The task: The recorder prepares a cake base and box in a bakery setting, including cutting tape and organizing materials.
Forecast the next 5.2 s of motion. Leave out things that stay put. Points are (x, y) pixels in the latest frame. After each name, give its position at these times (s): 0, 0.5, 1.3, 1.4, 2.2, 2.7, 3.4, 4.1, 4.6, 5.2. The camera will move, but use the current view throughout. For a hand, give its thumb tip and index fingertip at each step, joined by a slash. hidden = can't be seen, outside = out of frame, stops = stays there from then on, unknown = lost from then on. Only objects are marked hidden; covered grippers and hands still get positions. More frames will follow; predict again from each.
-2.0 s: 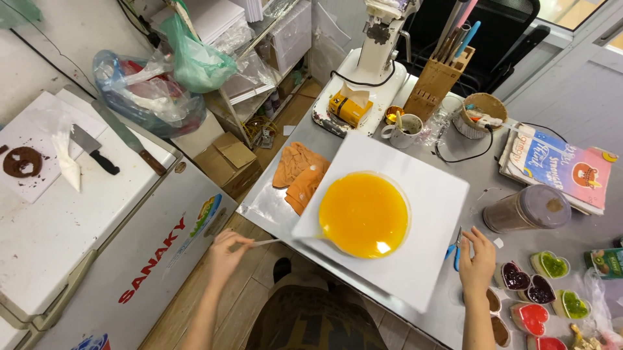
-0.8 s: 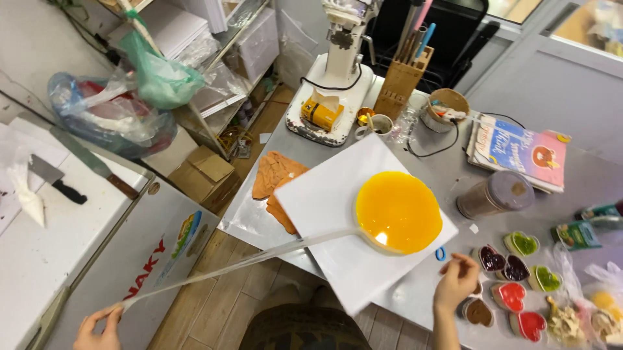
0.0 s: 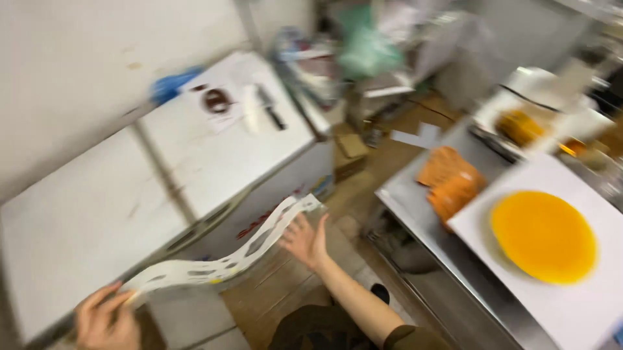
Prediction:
clear plastic cake collar strip: (226, 266) (268, 253) (264, 195) (249, 190) (217, 142) (227, 140) (250, 138) (350, 243) outside outside
left hand: (125, 299)/(128, 297) (250, 258)/(241, 257) (259, 192)/(261, 193) (244, 182)/(248, 184) (208, 139)/(207, 124) (224, 141)/(228, 140) (255, 139)/(258, 133) (351, 217)/(361, 232) outside outside
right hand: (329, 213)/(289, 209) (302, 212)/(272, 222) (271, 194)/(270, 190) (257, 187)/(257, 180) (226, 133)/(234, 123) (236, 137)/(243, 131) (270, 134)/(268, 120) (363, 271)/(356, 262) outside outside

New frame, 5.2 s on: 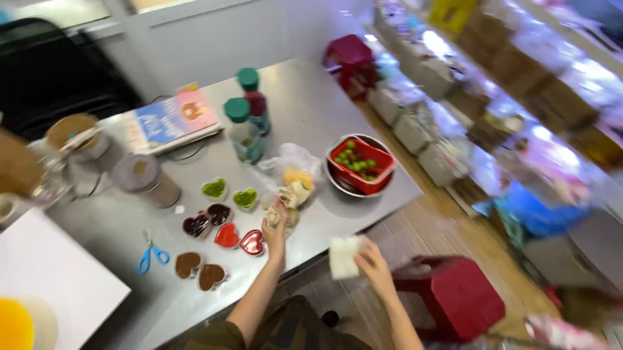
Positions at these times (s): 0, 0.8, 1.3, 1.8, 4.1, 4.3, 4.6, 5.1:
clear plastic cake collar strip: (347, 257) (280, 198) (338, 186) (514, 217) (598, 331) (598, 331) (598, 331) hidden
plastic bag of pale food scraps: (284, 209) (269, 174) (335, 150) (582, 172) hidden hidden hidden hidden
left hand: (286, 215)/(266, 214) (264, 192)/(270, 194) (321, 185)/(312, 175) (521, 205)/(524, 193) (466, 289)/(470, 284) (451, 279)/(451, 276) (421, 327)/(416, 328) (243, 338)/(240, 322)
right hand: (356, 257)/(355, 256) (285, 196)/(287, 184) (348, 181)/(345, 157) (507, 229)/(540, 229) unknown

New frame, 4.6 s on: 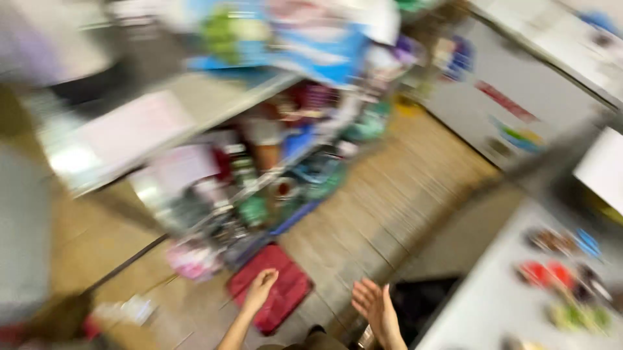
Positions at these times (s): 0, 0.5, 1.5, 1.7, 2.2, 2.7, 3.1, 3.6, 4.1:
left hand: (275, 273)/(276, 270) (474, 260)/(476, 271) outside outside outside outside outside outside outside
right hand: (386, 290)/(361, 285) (495, 344)/(483, 318) outside outside unknown

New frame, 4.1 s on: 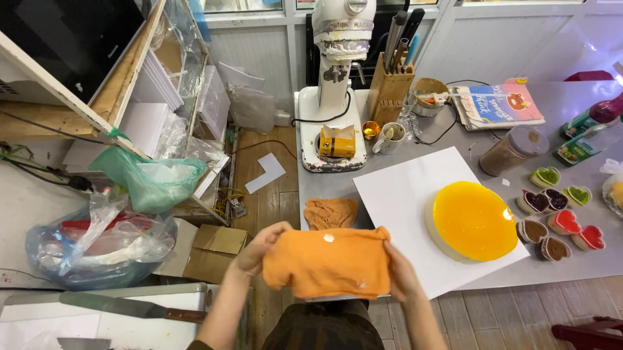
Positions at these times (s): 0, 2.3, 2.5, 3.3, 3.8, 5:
right hand: (387, 243)/(370, 237) outside outside outside outside outside

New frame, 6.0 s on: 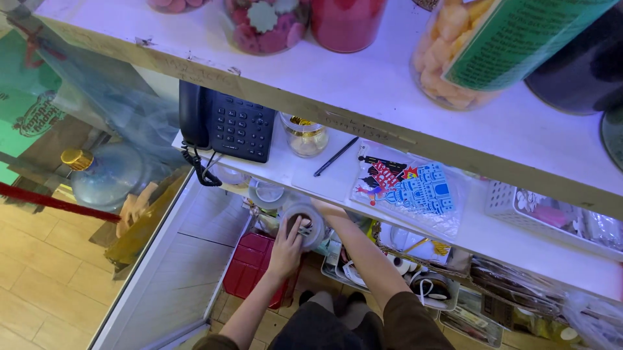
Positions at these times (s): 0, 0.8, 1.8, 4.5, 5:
roll of printed cake collar tape: (303, 226) (294, 267) outside hidden hidden
left hand: (300, 247)/(300, 237) (296, 278)/(287, 270) outside unknown
right hand: (310, 192)/(311, 182) (307, 251)/(307, 233) outside unknown

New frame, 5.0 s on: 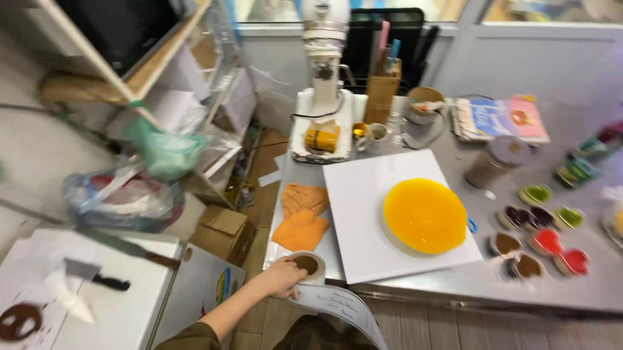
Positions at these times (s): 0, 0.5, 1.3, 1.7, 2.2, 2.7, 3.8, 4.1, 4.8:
yellow glazed cake on white square board: (423, 216) (423, 216) (423, 216) (442, 223) (441, 234) (441, 234) (447, 215) (442, 198) (429, 193)
roll of printed cake collar tape: (305, 269) (307, 223) (361, 248) stops
left hand: (296, 298)/(299, 279) (298, 246)/(305, 236) (415, 324)/(413, 294) (412, 305)/(412, 298) (421, 286)/(410, 288) (418, 273)/(407, 276) (394, 233)/(390, 227) (393, 234)/(390, 229) (386, 222)/(385, 218)

